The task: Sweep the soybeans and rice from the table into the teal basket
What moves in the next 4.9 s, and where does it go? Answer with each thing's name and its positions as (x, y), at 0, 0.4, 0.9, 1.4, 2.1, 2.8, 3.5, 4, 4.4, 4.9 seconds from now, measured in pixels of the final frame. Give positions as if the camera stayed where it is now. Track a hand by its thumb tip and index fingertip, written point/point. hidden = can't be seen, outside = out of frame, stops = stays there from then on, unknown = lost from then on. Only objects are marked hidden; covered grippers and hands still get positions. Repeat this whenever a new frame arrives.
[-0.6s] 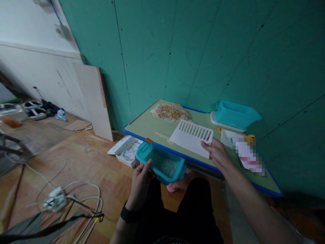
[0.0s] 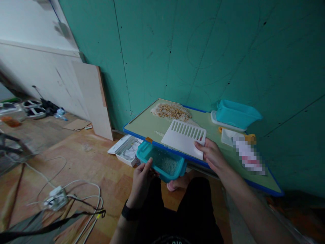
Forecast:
white slotted plastic scraper: (184, 138) (182, 138) (190, 137) (195, 137) (176, 133) (173, 136) (201, 134) (186, 134) (176, 133) (173, 136)
right hand: (193, 142)/(193, 138) (190, 141)/(191, 137) (199, 142)/(199, 138) (202, 142)/(203, 138) (182, 136)/(185, 134) (179, 140)/(181, 136) (207, 138)/(209, 134) (192, 138)/(195, 135) (182, 138)/(185, 136) (178, 140)/(181, 138)

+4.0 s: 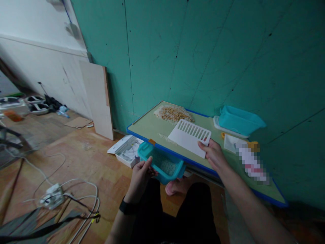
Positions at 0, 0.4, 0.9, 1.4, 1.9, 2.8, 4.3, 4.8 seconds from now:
white slotted plastic scraper: (190, 138) (179, 137) (176, 139) (188, 130) (173, 130) (171, 136) (230, 144) (211, 132)
right hand: (196, 142)/(198, 139) (186, 141)/(189, 139) (182, 144)/(185, 142) (191, 134)/(194, 131) (178, 134)/(180, 132) (177, 141)/(179, 139) (233, 151)/(233, 150) (216, 140)/(216, 139)

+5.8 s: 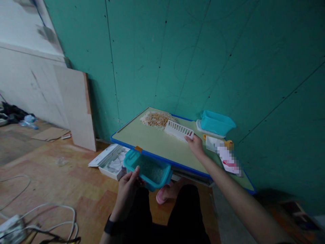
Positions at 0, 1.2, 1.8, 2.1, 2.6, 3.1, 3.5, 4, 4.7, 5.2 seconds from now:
white slotted plastic scraper: (179, 131) (166, 141) (165, 140) (190, 139) (192, 149) (180, 151) (184, 148) (177, 146) (182, 146) (169, 144)
left hand: (139, 168)/(138, 179) (141, 168)/(139, 180) (143, 171)/(142, 183) (143, 173)/(142, 185) (145, 172)/(143, 184) (144, 172)/(143, 184) (142, 172)/(142, 183) (141, 170)/(140, 182) (138, 170)/(138, 182) (133, 167)/(132, 179)
right hand: (185, 137)/(185, 136) (174, 145)/(175, 147) (173, 144)/(173, 145) (196, 146)/(196, 143) (198, 153)/(199, 150) (187, 156)/(187, 152) (191, 153)/(191, 149) (183, 151)/(185, 148) (187, 152)/(190, 149) (175, 149)/(178, 146)

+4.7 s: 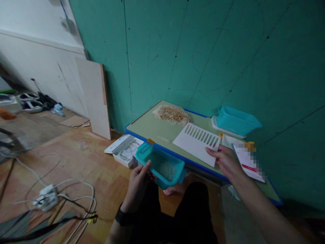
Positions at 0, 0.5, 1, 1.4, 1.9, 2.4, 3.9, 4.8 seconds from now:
teal plastic basket: (160, 165) (156, 163) (155, 162) (154, 162) (154, 162) (154, 162) (157, 162) (157, 163)
white slotted plastic scraper: (197, 143) (183, 140) (178, 139) (183, 133) (170, 134) (172, 134) (226, 141) (205, 129)
left hand: (151, 162)/(150, 173) (147, 158)/(145, 170) (146, 158)/(144, 170) (145, 157)/(143, 169) (145, 157)/(143, 168) (145, 157)/(143, 169) (148, 160)/(146, 169) (149, 161)/(146, 171)
right hand: (203, 149)/(205, 146) (189, 144)/(192, 142) (184, 145)/(187, 142) (187, 139)/(190, 136) (176, 139)/(178, 137) (177, 140)/(180, 138) (231, 151)/(231, 151) (211, 135)/(211, 136)

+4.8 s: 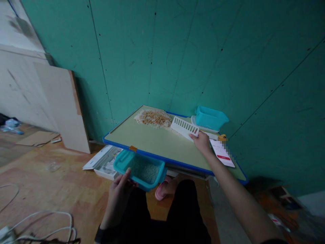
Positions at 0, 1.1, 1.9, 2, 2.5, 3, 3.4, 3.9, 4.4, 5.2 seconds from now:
white slotted plastic scraper: (185, 129) (174, 130) (161, 133) (160, 133) (157, 139) (178, 132) (196, 147) (189, 146) (193, 146) (168, 145)
left hand: (131, 170)/(129, 181) (133, 169)/(132, 181) (135, 168)/(134, 181) (134, 168)/(133, 181) (134, 169)/(133, 182) (133, 171)/(133, 183) (134, 171)/(133, 182) (137, 170)/(136, 182) (137, 170)/(136, 181) (136, 166)/(136, 178)
right hand: (190, 134)/(191, 134) (180, 135)/(180, 136) (168, 138)/(168, 141) (167, 139)/(167, 141) (165, 143)/(164, 145) (184, 139)/(183, 139) (203, 153)/(203, 152) (195, 153)/(194, 152) (198, 152)/(198, 150) (176, 151)/(176, 151)

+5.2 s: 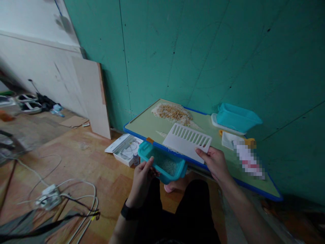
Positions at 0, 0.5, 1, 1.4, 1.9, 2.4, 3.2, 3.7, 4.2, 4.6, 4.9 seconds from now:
white slotted plastic scraper: (187, 142) (193, 139) (191, 137) (189, 136) (179, 134) (176, 134) (177, 137) (183, 138) (181, 140) (202, 137) (211, 141)
right hand: (195, 149)/(194, 149) (202, 147)/(201, 145) unknown

